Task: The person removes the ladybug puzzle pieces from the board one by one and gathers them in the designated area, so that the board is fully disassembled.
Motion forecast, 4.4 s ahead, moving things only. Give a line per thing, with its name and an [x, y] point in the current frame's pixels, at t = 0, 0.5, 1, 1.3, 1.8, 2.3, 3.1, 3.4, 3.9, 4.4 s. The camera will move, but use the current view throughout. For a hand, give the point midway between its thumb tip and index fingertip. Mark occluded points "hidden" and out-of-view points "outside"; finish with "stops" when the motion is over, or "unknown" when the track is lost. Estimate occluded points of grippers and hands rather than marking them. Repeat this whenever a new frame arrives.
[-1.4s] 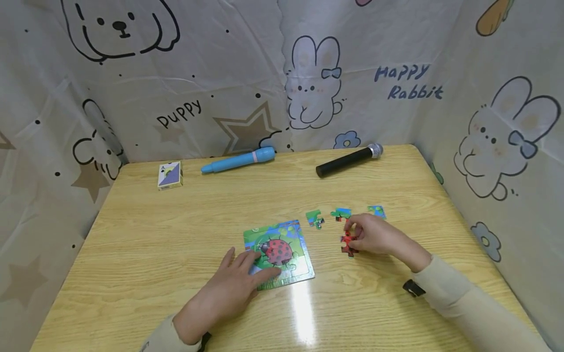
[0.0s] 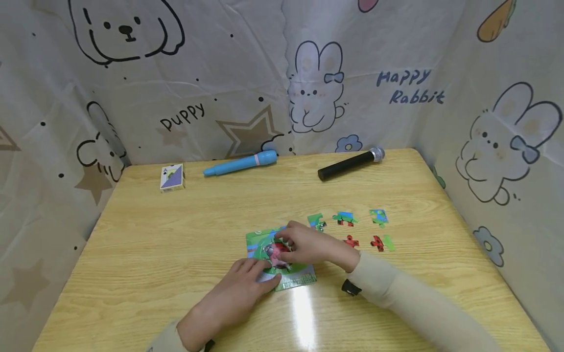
puzzle piece with ladybug head: [260, 252] [260, 253] [261, 253] [261, 253] [281, 246] [322, 246] [321, 248] [321, 249] [324, 248] [327, 248]
right hand: [276, 245] [265, 250] [271, 254] [269, 252] [283, 246] [323, 242] [324, 248] [323, 248] [302, 249] [297, 269]

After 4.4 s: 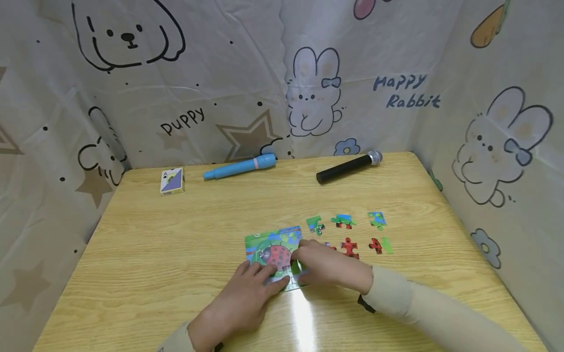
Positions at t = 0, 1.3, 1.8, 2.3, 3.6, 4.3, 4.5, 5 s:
light green and white corner puzzle piece: [301, 275] [321, 266] [380, 280] [384, 282] hidden [378, 290] stops
left hand: [279, 286] [279, 285] [278, 286] [278, 287] [273, 284] [268, 270] [264, 262] [257, 259]
right hand: [296, 271] [318, 260] [375, 272] [378, 274] [307, 261] [282, 272] stops

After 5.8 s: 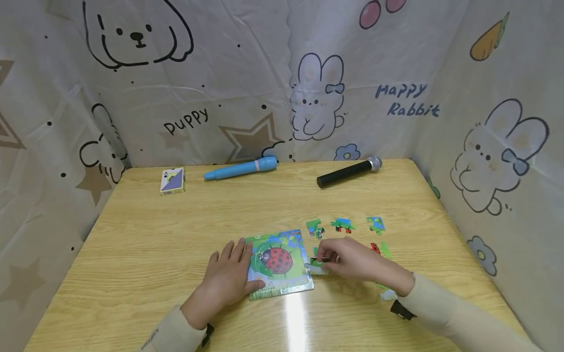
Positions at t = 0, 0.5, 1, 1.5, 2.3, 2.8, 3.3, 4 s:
green and white edge puzzle piece: [320, 266] [348, 286] [348, 286] [351, 290] stops
dark green and white corner puzzle piece: [260, 280] [260, 280] [260, 280] [260, 280] [260, 280] [261, 281] [274, 277] [320, 284]
right hand: [320, 262] [347, 282] [350, 283] [329, 266] [271, 273] [266, 274] [276, 269] [319, 276]

